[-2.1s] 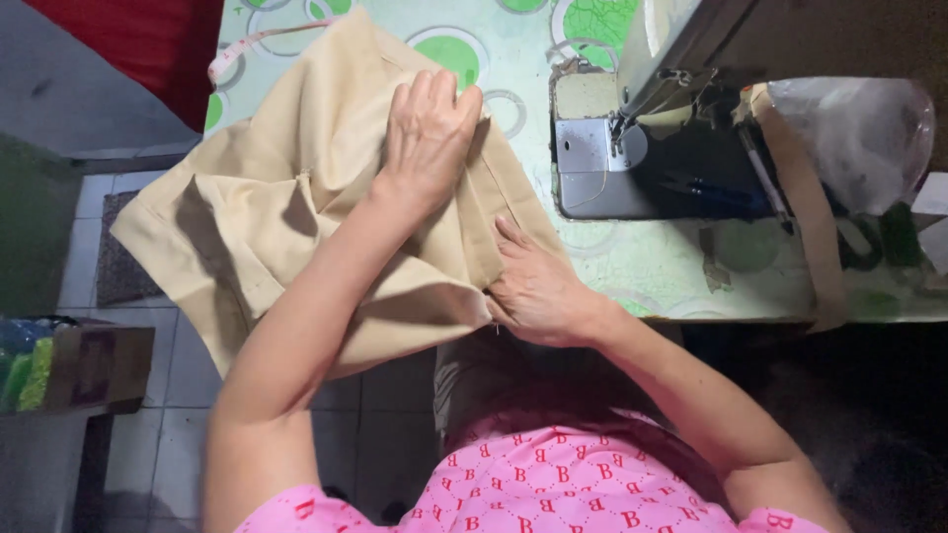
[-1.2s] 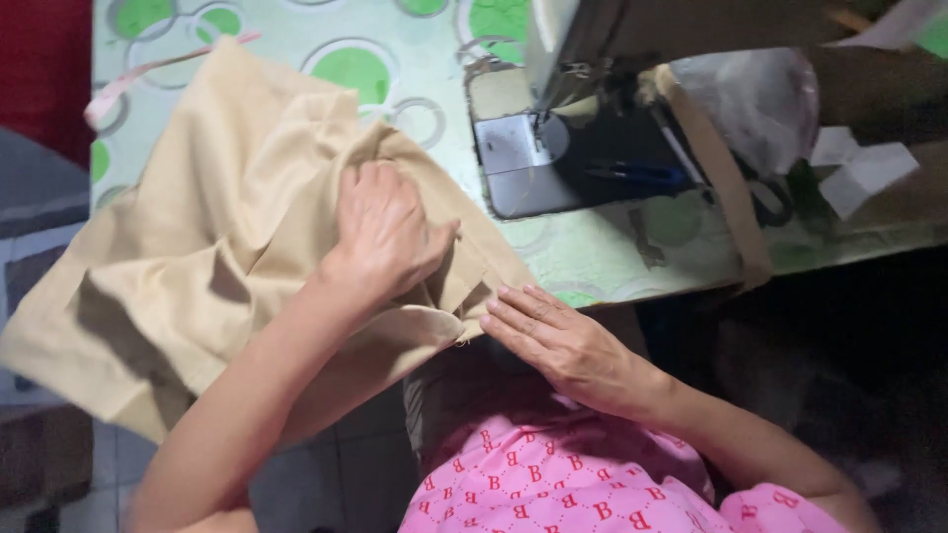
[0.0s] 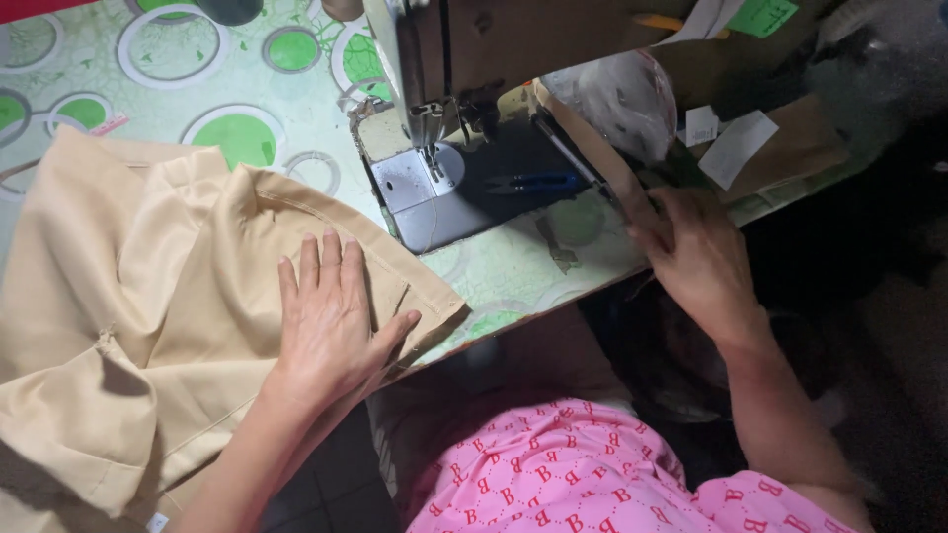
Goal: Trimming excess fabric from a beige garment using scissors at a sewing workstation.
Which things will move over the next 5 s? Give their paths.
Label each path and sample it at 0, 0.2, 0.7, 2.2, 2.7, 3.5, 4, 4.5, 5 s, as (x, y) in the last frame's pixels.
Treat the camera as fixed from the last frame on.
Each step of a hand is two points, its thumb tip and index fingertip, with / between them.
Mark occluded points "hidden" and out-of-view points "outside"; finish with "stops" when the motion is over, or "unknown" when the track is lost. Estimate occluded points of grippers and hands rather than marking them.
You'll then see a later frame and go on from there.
beige garment: (193, 318) (193, 316) (194, 324) (161, 346) (164, 339) (187, 336) (191, 336) (197, 331) (201, 328)
large black scissors: (651, 179) (651, 179) hidden (716, 274) (556, 367) (602, 395) (601, 398) (547, 371) (546, 370)
beige fabric scrap strip: (600, 155) (592, 161) (553, 166) (533, 153) stops
left hand: (419, 315)/(349, 244) (417, 313)/(356, 246) (419, 319)/(368, 266) (409, 332)/(418, 343) (420, 352)/(427, 322) (435, 354)/(443, 339) (436, 356)/(446, 339) (442, 361)/(450, 338) (444, 359)/(451, 338)
right hand: (633, 226)/(651, 189) (633, 231)/(641, 207) (579, 116)/(571, 94) (748, 313)/(753, 320) (585, 407)/(595, 411) (647, 444)/(658, 450) (638, 451)/(657, 462) (575, 414)/(592, 427) (572, 415)/(587, 426)

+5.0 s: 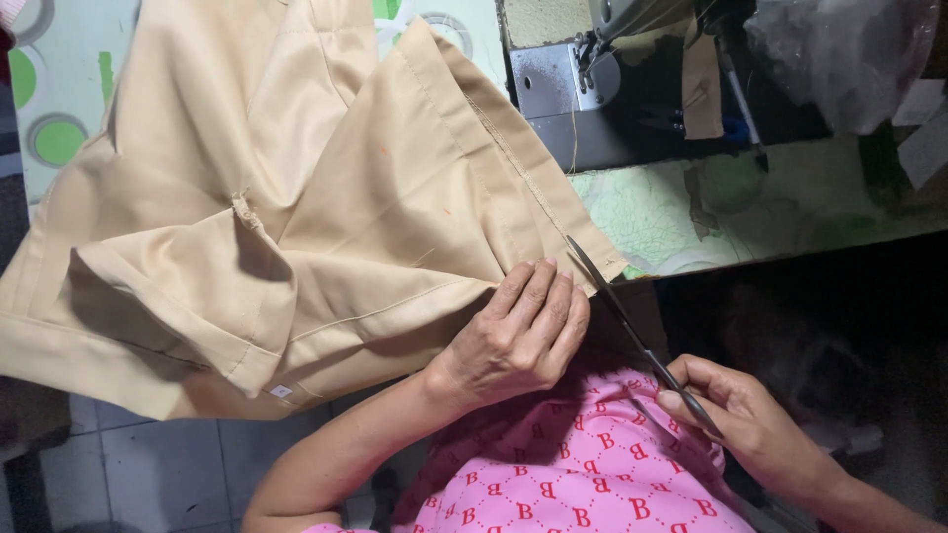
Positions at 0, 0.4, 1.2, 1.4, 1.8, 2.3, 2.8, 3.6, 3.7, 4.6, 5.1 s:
beige garment: (302, 207) (302, 209) (304, 206) (304, 205) (305, 205) (307, 200) (316, 199) (312, 206) (318, 207) (312, 224) (316, 222)
large black scissors: (640, 343) (639, 345) (636, 326) (631, 322) (631, 325) (616, 302) (605, 284) (597, 269) (599, 270) (615, 272) (632, 287)
left hand: (572, 312)/(577, 290) (572, 312)/(578, 291) (577, 312)/(581, 292) (580, 312)/(581, 291) (578, 310)/(582, 293) (585, 313)/(588, 293) (592, 313)/(596, 292) (599, 324)/(599, 296) (600, 301)/(602, 283) (414, 134)/(425, 144) (442, 69)/(441, 59)
right hand: (659, 397)/(670, 411) (659, 402)/(667, 416) (655, 377)/(676, 392) (654, 373)/(670, 387) (652, 386)/(668, 399) (634, 362)/(662, 374) (620, 340)/(648, 355) (612, 328)/(629, 343) (612, 330)/(627, 343) (633, 329)/(651, 344) (636, 331)/(661, 340)

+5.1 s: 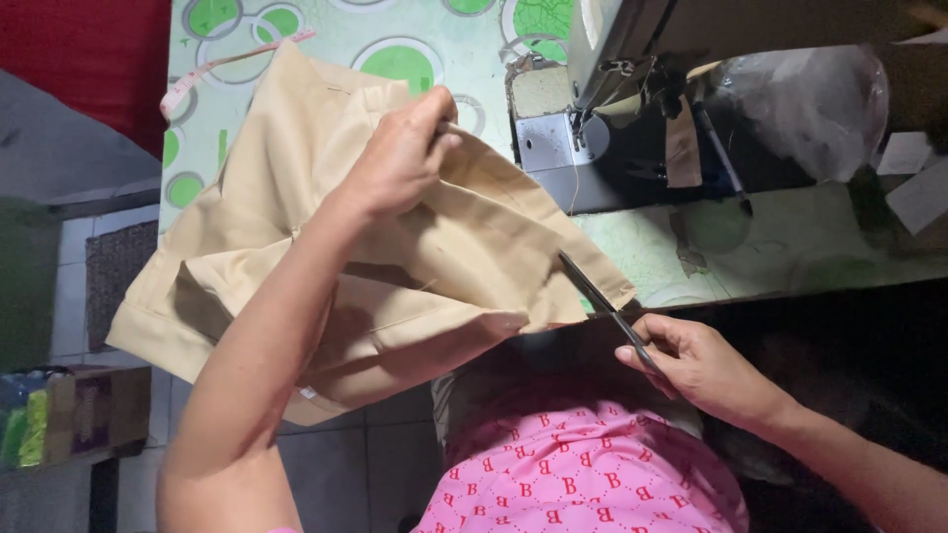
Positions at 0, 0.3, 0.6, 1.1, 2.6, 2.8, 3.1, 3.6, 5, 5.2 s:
beige garment: (348, 249) (359, 241) (359, 233) (354, 228) (346, 239) stops
large black scissors: (615, 315) (634, 338) (634, 335) (613, 317) (590, 291) (587, 287) (588, 291) (574, 275) (558, 253) (556, 251)
left hand: (449, 137)/(446, 131) (485, 153)/(473, 139) (501, 142)/(532, 134) (540, 259)/(492, 259) (509, 256)/(500, 213) (507, 255)/(498, 213) (507, 254)/(496, 216) (504, 252)/(488, 227) stops
right hand: (619, 356)/(642, 365) (636, 374)/(658, 382) (637, 371)/(668, 384) (636, 372)/(666, 386) (613, 336)/(639, 356) (611, 334)/(637, 353) (613, 344)/(646, 359) (596, 325)/(626, 341) (588, 296)/(617, 314) (584, 296)/(618, 312)

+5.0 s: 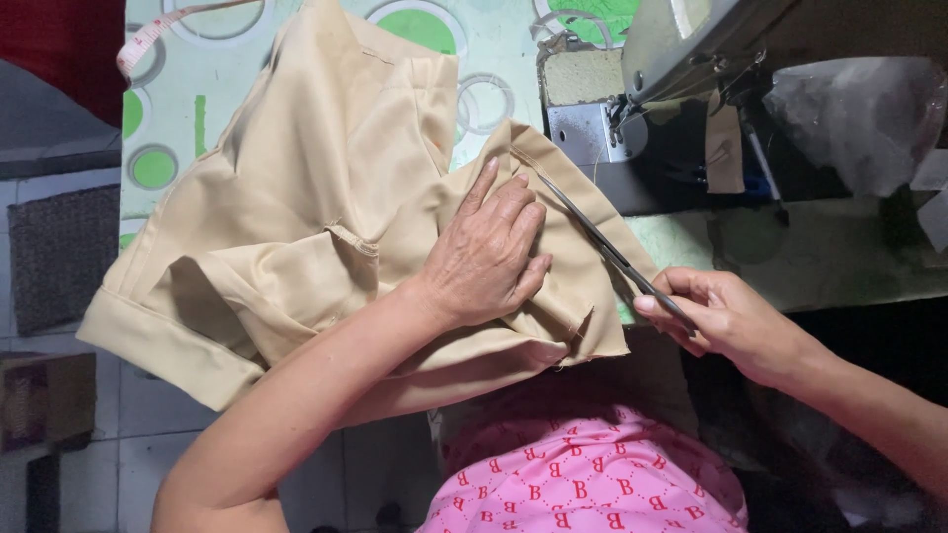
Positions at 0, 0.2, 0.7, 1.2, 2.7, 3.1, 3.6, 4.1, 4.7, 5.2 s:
beige garment: (367, 230) (367, 230) (370, 228) (369, 228) (379, 237) (376, 254) (371, 275) (348, 271) (363, 287) (354, 294)
large black scissors: (618, 259) (616, 257) (618, 258) (605, 241) (785, 209) (775, 178) (772, 192) stops
left hand: (547, 257)/(535, 223) (547, 257)/(535, 223) (548, 255)/(531, 233) (550, 252)/(539, 217) (634, 355)/(571, 277) (628, 331)/(585, 313) (560, 339)/(569, 313) (536, 357)/(521, 340) (449, 342)/(438, 343) (385, 339)/(386, 294)
right hand: (638, 305)/(668, 325) (633, 304)/(670, 323) (635, 309)/(678, 325) (629, 292)/(652, 307) (797, 275)/(803, 251) (785, 231)/(797, 226) (596, 205)/(595, 158) (542, 148)/(529, 134) (554, 169)/(541, 150) (543, 215)/(525, 202)

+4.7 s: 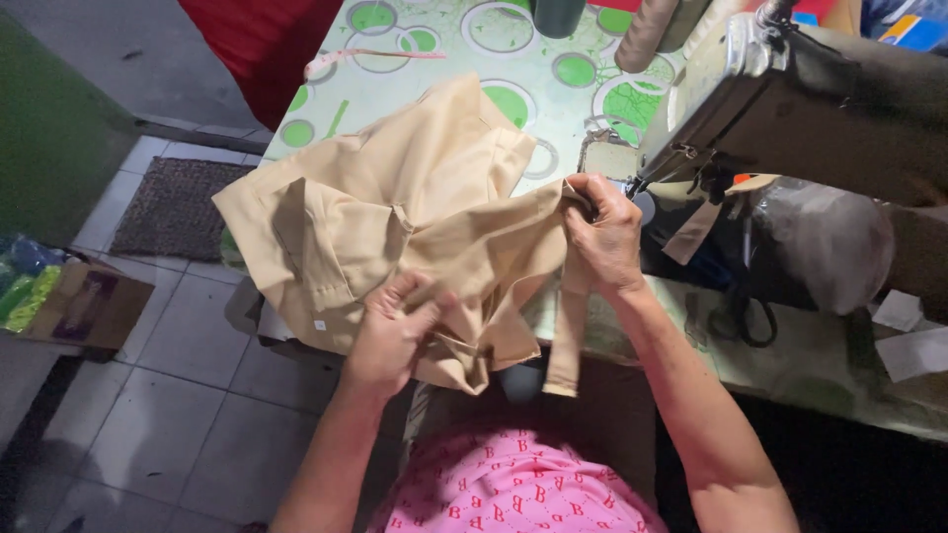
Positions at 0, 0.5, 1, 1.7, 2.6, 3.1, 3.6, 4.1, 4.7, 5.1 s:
beige garment: (407, 237) (403, 223) (236, 241) (390, 222) (377, 206) (386, 198) (390, 203) (384, 217) stops
large black scissors: (745, 281) (745, 281) (745, 281) (745, 281) (745, 281) (745, 281) (745, 281) (745, 281) (754, 287) (758, 359)
left hand: (453, 295)/(444, 294) (412, 260)/(424, 226) unknown
right hand: (570, 205)/(562, 186) (548, 221)/(536, 202) (395, 265)/(364, 245) (604, 305)/(605, 268) (537, 310)/(536, 276) (499, 297)/(492, 288) (520, 318)/(513, 286) (626, 336)/(612, 308) (758, 315)/(761, 306) (773, 437)/(770, 436)

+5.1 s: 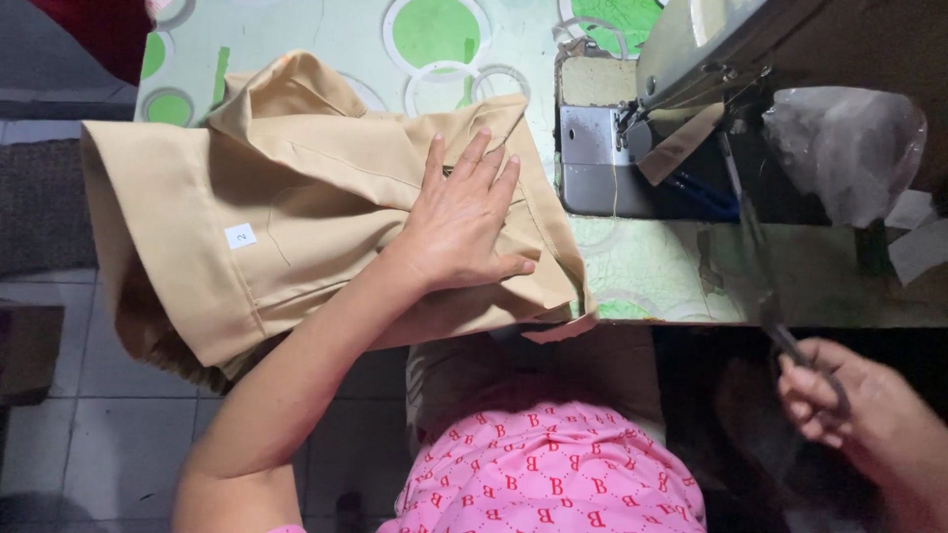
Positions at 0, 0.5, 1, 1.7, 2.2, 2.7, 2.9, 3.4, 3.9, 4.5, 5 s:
beige garment: (326, 222) (330, 222) (341, 223) (345, 223) (349, 230) (362, 246) stops
large black scissors: (767, 296) (629, 330) (624, 324) (589, 298) (590, 298) (596, 299) (596, 298) (599, 300) (589, 288) (584, 279) (582, 278)
right hand: (789, 375)/(783, 371) (662, 389)/(678, 406) (648, 376)/(667, 398) (603, 347)/(603, 370) (606, 346)/(616, 374) (612, 345)/(620, 371) (616, 347)/(628, 373) (613, 350)/(614, 372) (601, 334)/(626, 358) (595, 324)/(621, 355) (588, 326)/(616, 349)

